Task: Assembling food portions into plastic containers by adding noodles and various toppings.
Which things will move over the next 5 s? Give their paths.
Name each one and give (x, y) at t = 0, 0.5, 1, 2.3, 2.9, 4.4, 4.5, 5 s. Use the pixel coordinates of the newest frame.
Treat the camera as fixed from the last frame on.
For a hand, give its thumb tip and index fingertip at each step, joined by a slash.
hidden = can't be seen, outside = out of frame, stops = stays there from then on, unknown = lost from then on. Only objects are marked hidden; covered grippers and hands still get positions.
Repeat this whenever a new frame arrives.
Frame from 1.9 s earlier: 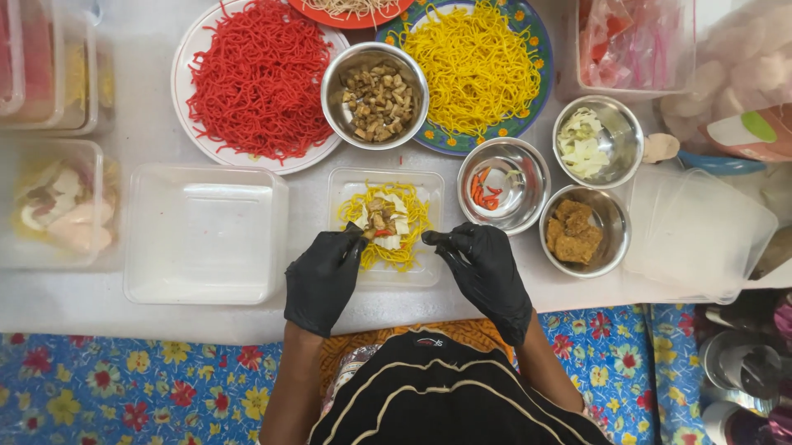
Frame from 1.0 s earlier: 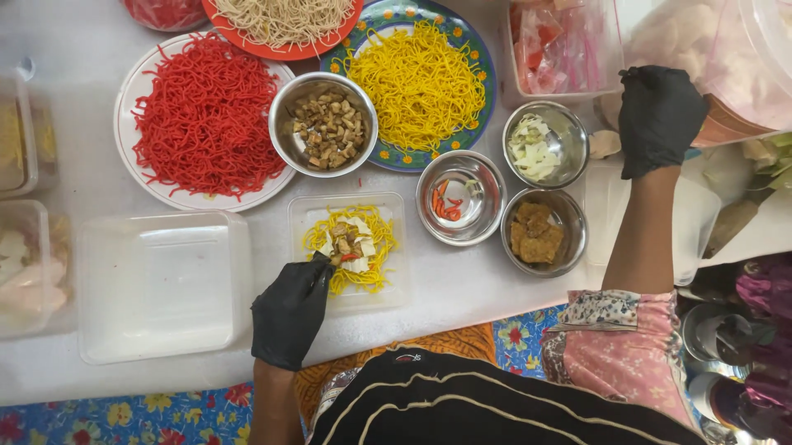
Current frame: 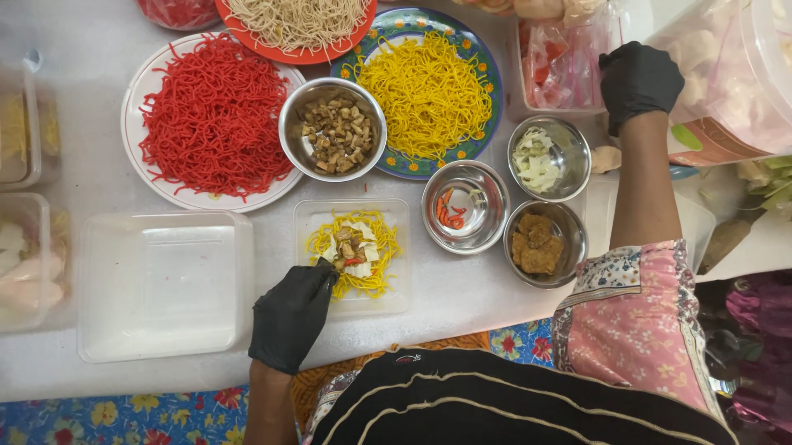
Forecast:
small zip bag of red sauce: hidden hidden hidden hidden (567, 53) (376, 267) (375, 266) (370, 275)
left hand: (329, 279)/(329, 269) (323, 281)/(325, 269) (325, 281)/(324, 269) (327, 278)/(326, 266) (324, 284)/(325, 271) (360, 249)/(357, 238) (351, 252)/(338, 217) (355, 263)/(334, 221)
right hand: (614, 55)/(611, 54) (606, 29)/(609, 33) (619, 19)/(626, 27) (565, 64)/(563, 79) (549, 57)/(553, 62) (395, 280)/(388, 261) (390, 271)/(387, 260) (377, 279)/(386, 278)

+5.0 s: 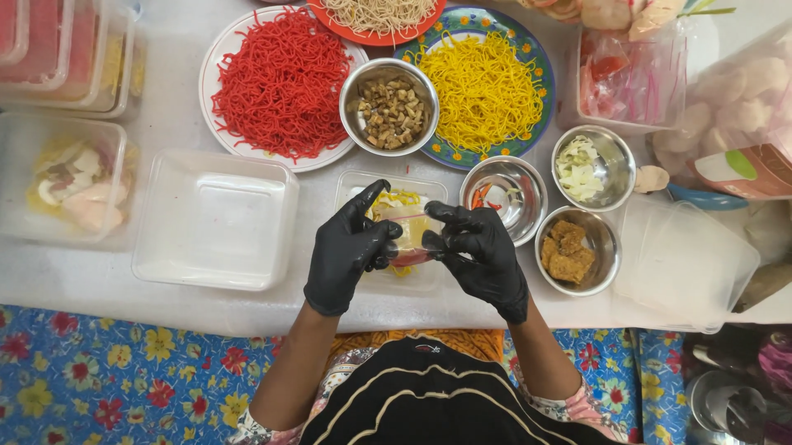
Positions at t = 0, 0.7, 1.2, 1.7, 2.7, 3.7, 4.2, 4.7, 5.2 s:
small zip bag of red sauce: (410, 237) (411, 217) (428, 209) (431, 211) (425, 204) (429, 213) (427, 207) (424, 202) (419, 202)
left hand: (397, 225)/(382, 185) (410, 226)/(409, 198) (408, 208)/(410, 206) (419, 211)/(416, 210) (405, 210)/(420, 194) (426, 211)/(424, 208) (416, 204)/(417, 196) (409, 203)/(411, 197) (395, 209)/(405, 190)
right hand: (416, 241)/(426, 240) (424, 209)/(432, 200) (478, 211)/(483, 205) (466, 218)/(472, 206) (430, 199)/(439, 197) (513, 199)/(489, 190) (542, 206)/(486, 189) (581, 206)/(509, 177) (549, 229)/(498, 197)

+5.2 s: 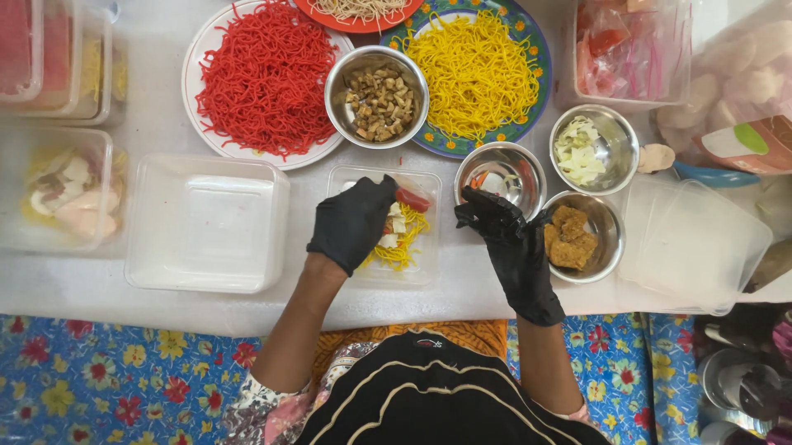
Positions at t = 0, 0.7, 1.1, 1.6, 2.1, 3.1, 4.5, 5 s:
left hand: (386, 206)/(395, 186) (377, 201)/(379, 187) (347, 234)/(350, 225) (353, 238)/(359, 227) (352, 239)/(357, 231) (352, 239)/(353, 233) (348, 240)/(351, 230) (347, 242)/(353, 224)
right hand: (544, 221)/(490, 189) (559, 228)/(504, 201) (511, 228)/(476, 201) (466, 254)/(466, 226) (495, 243)/(493, 222) (497, 236)/(493, 221) (483, 236)/(475, 221) (692, 166)/(681, 169)

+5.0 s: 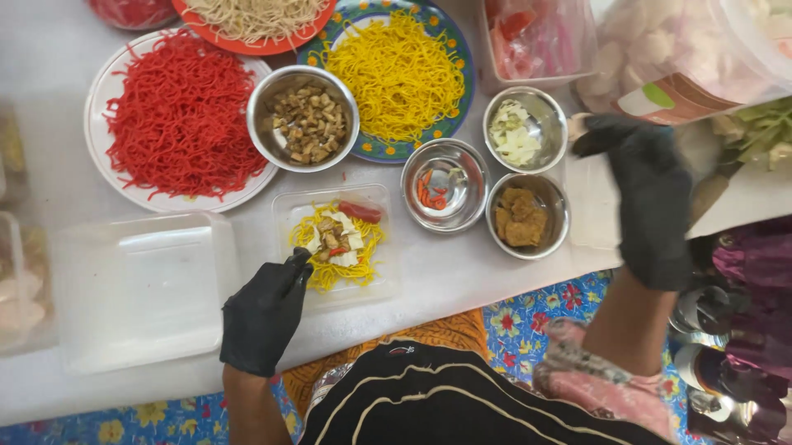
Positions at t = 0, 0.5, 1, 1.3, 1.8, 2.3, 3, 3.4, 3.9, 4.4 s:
small zip bag of crackers: hidden hidden hidden hidden hidden outside (302, 254) (308, 262) (310, 278) (289, 227)
left hand: (302, 272)/(304, 252) (348, 262)/(353, 243) (347, 247)/(351, 227) (345, 246)/(349, 227) (337, 261)/(340, 238) (326, 263)/(330, 241) (311, 262)/(294, 259) (321, 272)/(307, 263) (312, 284)/(301, 271) (286, 229)/(277, 209)

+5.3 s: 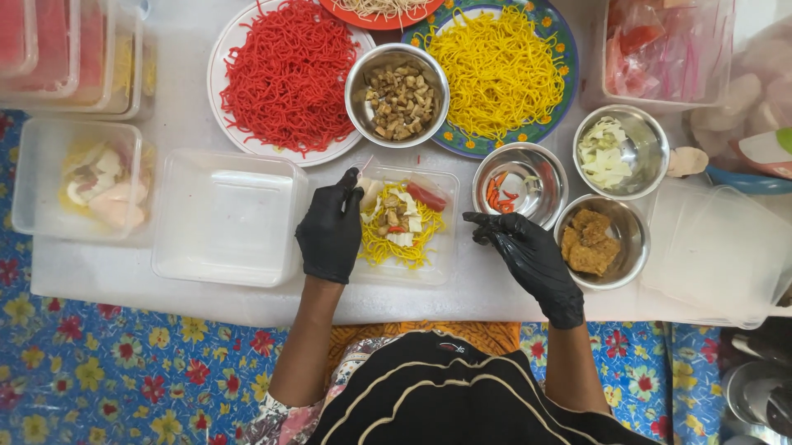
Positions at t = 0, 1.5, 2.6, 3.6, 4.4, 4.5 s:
left hand: (359, 188)/(355, 180) (353, 208)/(348, 193) (349, 207)/(345, 195) (358, 205)/(354, 191) (364, 223)/(357, 205) (363, 229)/(356, 213)
right hand: (488, 235)/(486, 218) (473, 234)/(475, 224) (372, 199)/(358, 175) (464, 231)/(457, 221) (462, 248)/(462, 239) (458, 251)/(457, 241)

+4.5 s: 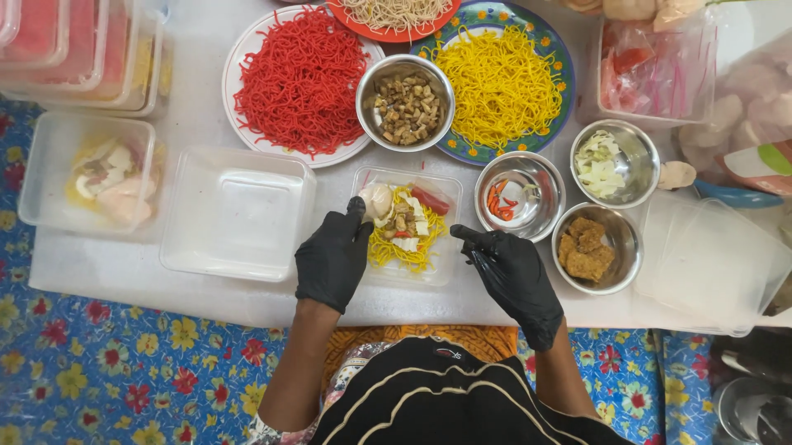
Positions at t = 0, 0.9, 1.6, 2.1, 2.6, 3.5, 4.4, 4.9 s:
clear plastic lid: (725, 266) (725, 266) (720, 273) (744, 273) (713, 246) (425, 177) (405, 228) (403, 226)
left hand: (368, 227)/(362, 211) (369, 248)/(371, 236) (384, 253)/(388, 241) (384, 252)/(386, 239) (346, 234)/(347, 207) (346, 204)/(338, 184) (354, 241)/(346, 226) (362, 249)/(337, 228)
right hand: (462, 248)/(460, 238) (488, 255)/(481, 232) (763, 312)/(761, 317) outside (721, 303)/(749, 303) (493, 220)/(501, 199) (452, 260)/(457, 236) (452, 258)/(463, 241)

